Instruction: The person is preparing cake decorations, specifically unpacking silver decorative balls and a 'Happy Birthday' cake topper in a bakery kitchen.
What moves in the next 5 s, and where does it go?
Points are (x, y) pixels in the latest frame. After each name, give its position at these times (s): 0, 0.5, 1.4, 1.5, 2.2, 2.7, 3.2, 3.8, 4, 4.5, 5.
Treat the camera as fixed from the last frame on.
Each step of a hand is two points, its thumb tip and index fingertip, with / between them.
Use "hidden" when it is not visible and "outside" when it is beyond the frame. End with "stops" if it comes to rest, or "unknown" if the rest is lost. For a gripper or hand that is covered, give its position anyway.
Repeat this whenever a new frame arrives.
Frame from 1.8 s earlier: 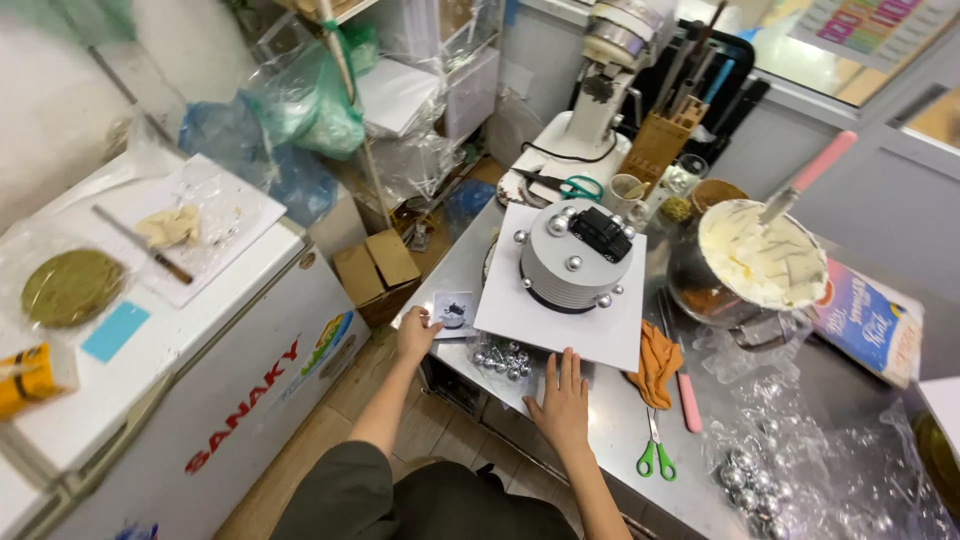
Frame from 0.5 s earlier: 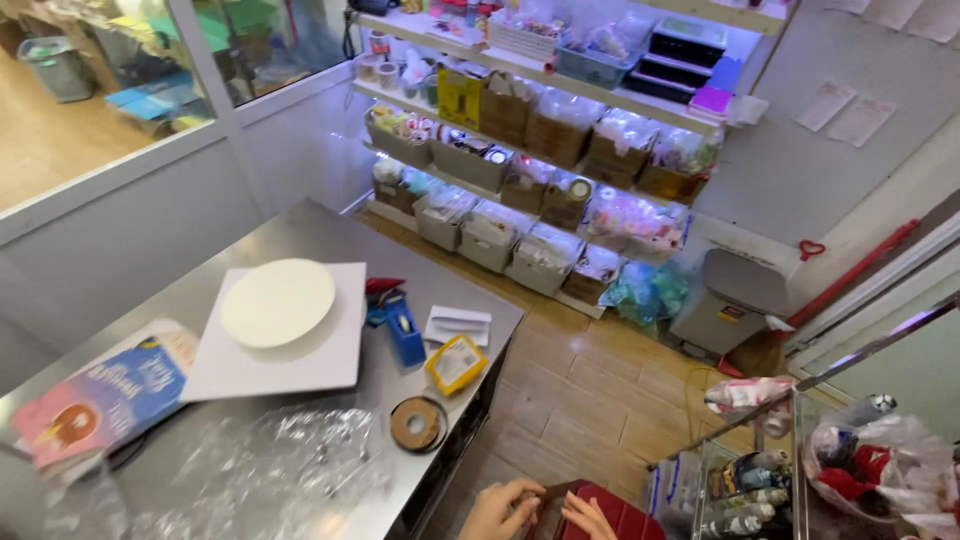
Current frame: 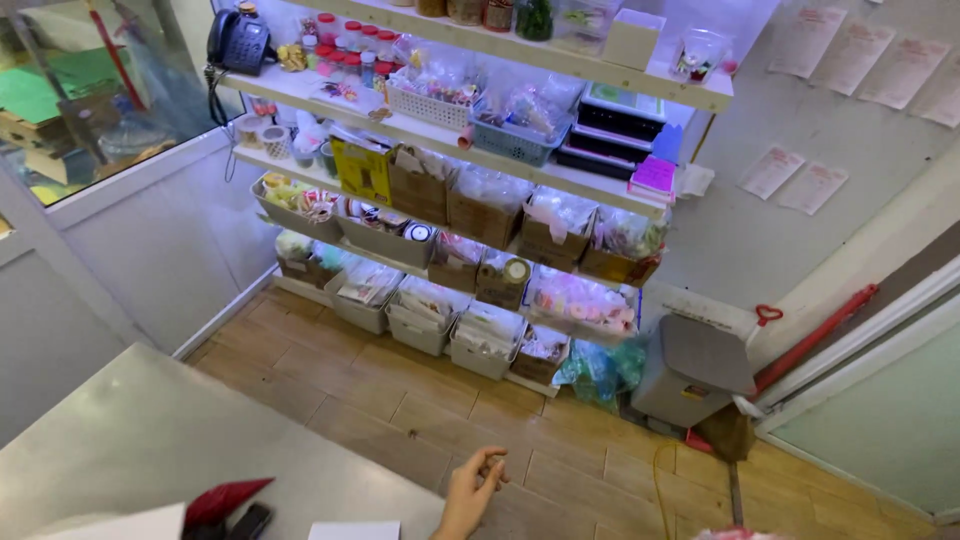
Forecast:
clear bag of small silver decorations: hidden (515, 113) (529, 142) (519, 147) (508, 136) (502, 243) (442, 232) (371, 220) (371, 220) (367, 226) (363, 231)
left hand: (500, 464)/(504, 451) (440, 385)/(439, 374) (435, 176)/(438, 169) (446, 161)/(449, 154) (493, 146)/(484, 119) (391, 191)/(384, 175) (368, 194)/(371, 174) (346, 203)/(346, 199) (352, 204)/(351, 197) (356, 189)/(358, 175) (349, 198)/(353, 180)

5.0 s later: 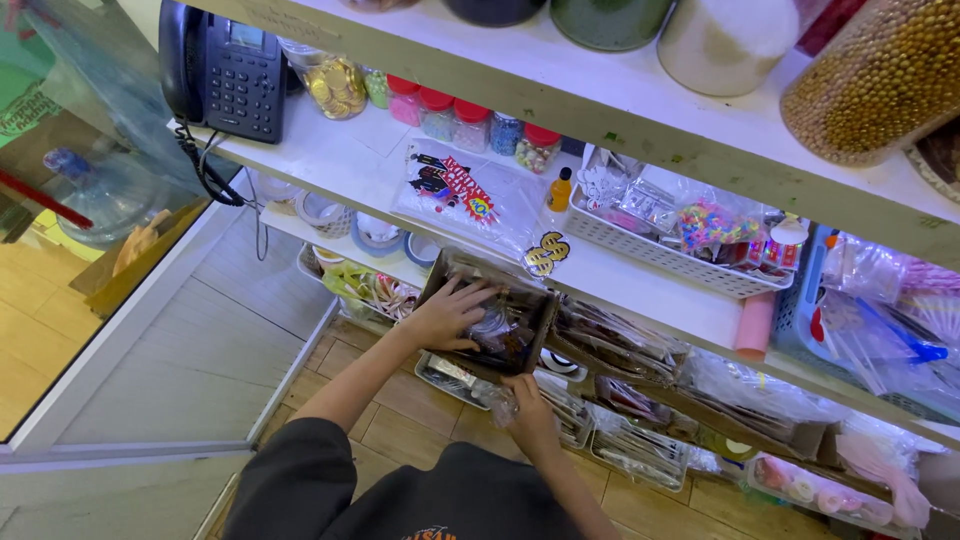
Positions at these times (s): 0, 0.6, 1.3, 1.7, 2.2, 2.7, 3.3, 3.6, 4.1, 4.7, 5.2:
clear bag of small silver decorations: (502, 402) (508, 398) (520, 427) (498, 443) (494, 435) (490, 438) (486, 433) (483, 439) (516, 423) (486, 456) (495, 421)
round silver Happy Birthday cake topper: hidden hidden (495, 355) (509, 350) (519, 344) (520, 344) (510, 338) (503, 344) (499, 348) (485, 339) (477, 334)
bunch of wrapped round cake toppers: (492, 322) (485, 319) (490, 366) (495, 364) (502, 360) (508, 359) (498, 355) (489, 359) (487, 374) (477, 353) (482, 321)
yellow cardboard box of topper packets: (489, 316) (490, 316) (472, 304) stops
left hand: (473, 344)/(478, 315) (473, 313)/(470, 302) (470, 404)/(467, 403) (461, 392)/(457, 381) (466, 376)/(462, 368) (477, 374)/(485, 369) (471, 366)/(466, 359) (467, 366)/(458, 363) (462, 392)/(460, 372) (460, 374)/(456, 364) (447, 369)/(442, 369)
right hand: (495, 404)/(504, 381) (500, 394)/(509, 371) (523, 373)/(526, 362) (520, 388)/(524, 376) (520, 386)/(527, 371) (513, 387)/(529, 369) (508, 382)/(521, 365) (497, 387)/(505, 374) (530, 374)/(535, 358) (474, 396)/(501, 352) (496, 364)/(518, 332)

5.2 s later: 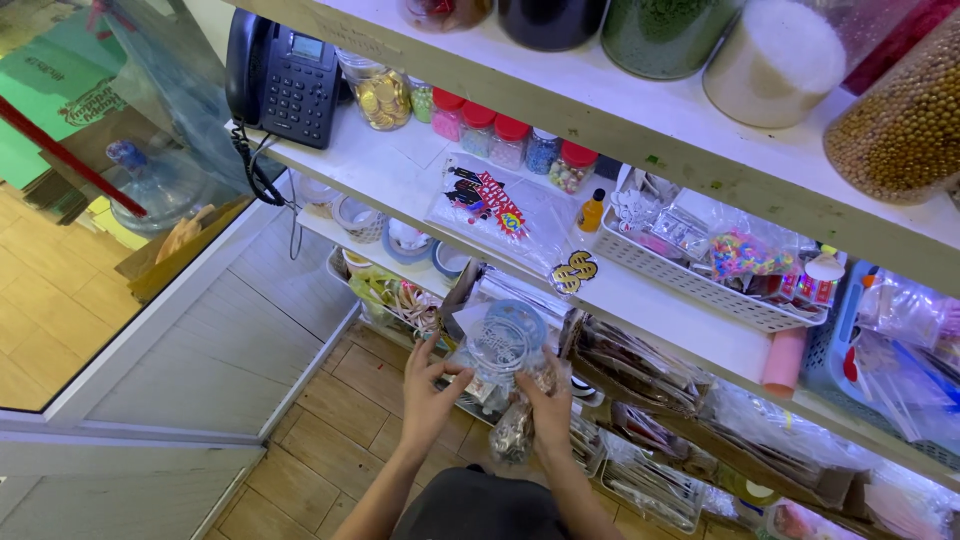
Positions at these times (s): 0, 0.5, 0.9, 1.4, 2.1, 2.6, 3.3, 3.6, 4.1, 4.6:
clear bag of small silver decorations: (513, 432) (506, 444) (518, 413) (592, 492) outside outside outside hidden hidden hidden
round silver Happy Birthday cake topper: (502, 343) (488, 337) (491, 350) (589, 423) outside outside hidden hidden hidden hidden
left hand: (471, 375)/(465, 375) (477, 373)/(476, 376) (467, 400)/(459, 404) (519, 463)/(515, 466) outside outside unknown
right hand: (519, 375)/(542, 345) (507, 376)/(503, 363) (530, 352)/(543, 332) (611, 433)/(623, 405) outside outside outside unknown

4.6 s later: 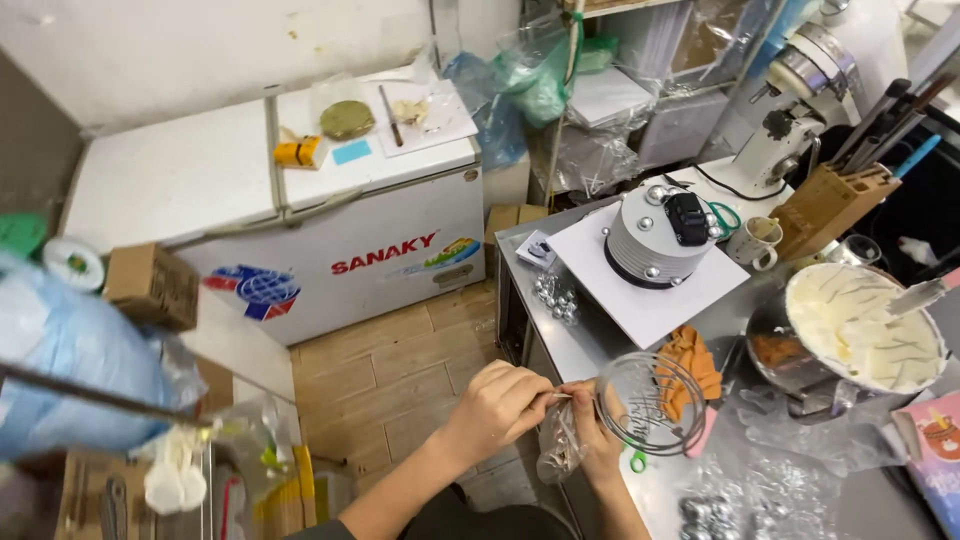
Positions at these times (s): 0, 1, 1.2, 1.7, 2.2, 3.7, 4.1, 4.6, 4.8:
clear bag of small silver decorations: (558, 447) (592, 392) (586, 391) (557, 410) (545, 445) (563, 427) (560, 411) (563, 421) (572, 427)
round silver Happy Birthday cake topper: (650, 403) (704, 384) (691, 390) (642, 396) (593, 344) (587, 330) (586, 323) (590, 341) (604, 352)
left hand: (550, 401)/(545, 390) (617, 307)/(625, 299) (618, 306)/(626, 300) (577, 328)/(574, 314) (556, 315)/(557, 316) (569, 318)/(581, 289) (570, 308)/(569, 298) (572, 234)/(571, 254) (551, 210)/(545, 221)
right hand: (581, 391)/(569, 389) (645, 339)/(636, 335) (640, 344)/(636, 341) (600, 363)/(595, 372) (568, 369)/(553, 377) (601, 362)/(577, 373) (594, 342)/(571, 343) (593, 350)/(579, 347) (605, 360)/(587, 358)

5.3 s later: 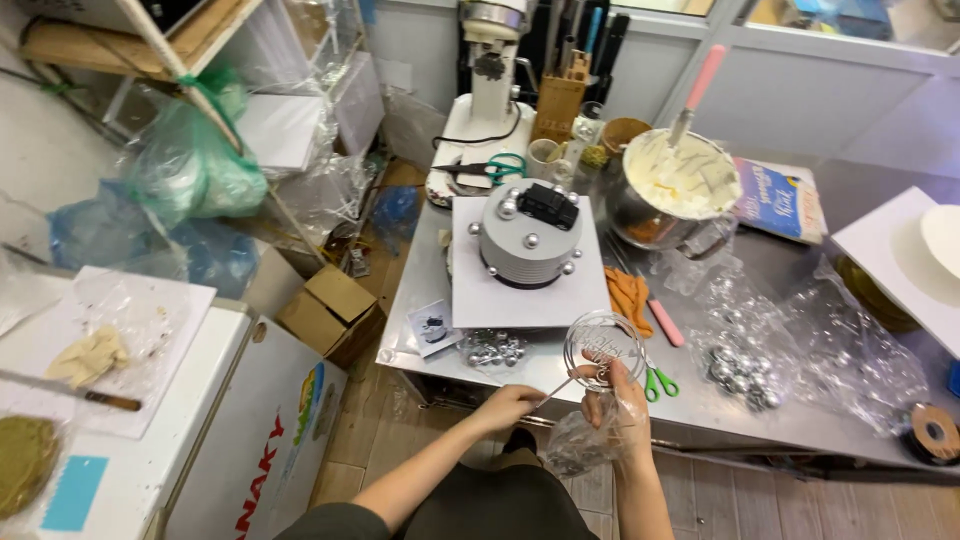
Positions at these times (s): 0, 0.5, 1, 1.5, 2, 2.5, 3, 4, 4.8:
clear bag of small silver decorations: (582, 441) (616, 403) (595, 413) (580, 432) (532, 372) (496, 391) stops
round silver Happy Birthday cake topper: (603, 351) (703, 363) (674, 302) (570, 243) (578, 245) (497, 306) (458, 269) (431, 183) (438, 174)
left hand: (534, 405)/(546, 396) (576, 379)/(579, 347) (546, 402)/(542, 380) (560, 425)/(579, 426) (522, 393)/(511, 381) (470, 385)/(473, 379) (414, 381)/(424, 388) (428, 412)/(419, 384) (430, 408)/(424, 376)
right hand: (621, 363)/(588, 355) (705, 373)/(689, 353) (669, 315)/(680, 304) (573, 255)/(582, 239) (576, 263)/(585, 245) (514, 315)/(511, 303) (455, 287)/(452, 275) (442, 185)/(452, 172) (446, 181)/(450, 165)

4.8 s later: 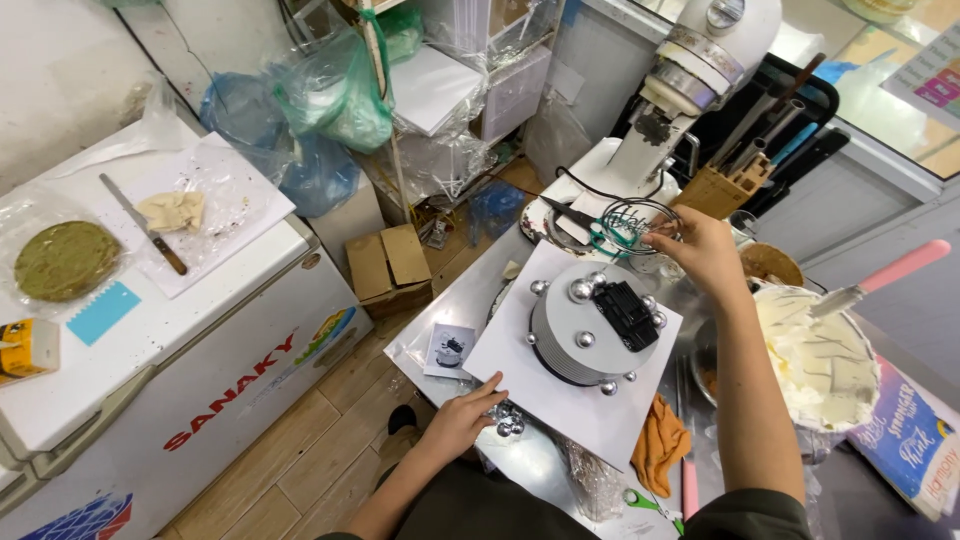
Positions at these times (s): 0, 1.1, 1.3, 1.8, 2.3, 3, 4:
round silver Happy Birthday cake topper: (639, 228) (615, 238) (611, 237) (611, 239) (606, 239) (608, 244) (628, 238)
left hand: (495, 423)/(507, 393) (490, 426)/(500, 392) (489, 427)/(499, 393) (490, 425)/(500, 391) (490, 426)/(500, 393) (490, 426)/(500, 393) (544, 446)/(541, 434)
right hand: (643, 239)/(656, 227) (616, 248)/(629, 237) (613, 251)/(625, 241) (608, 256)/(619, 247) (605, 258)/(613, 240) (614, 248)/(623, 222) (543, 466)/(543, 445)

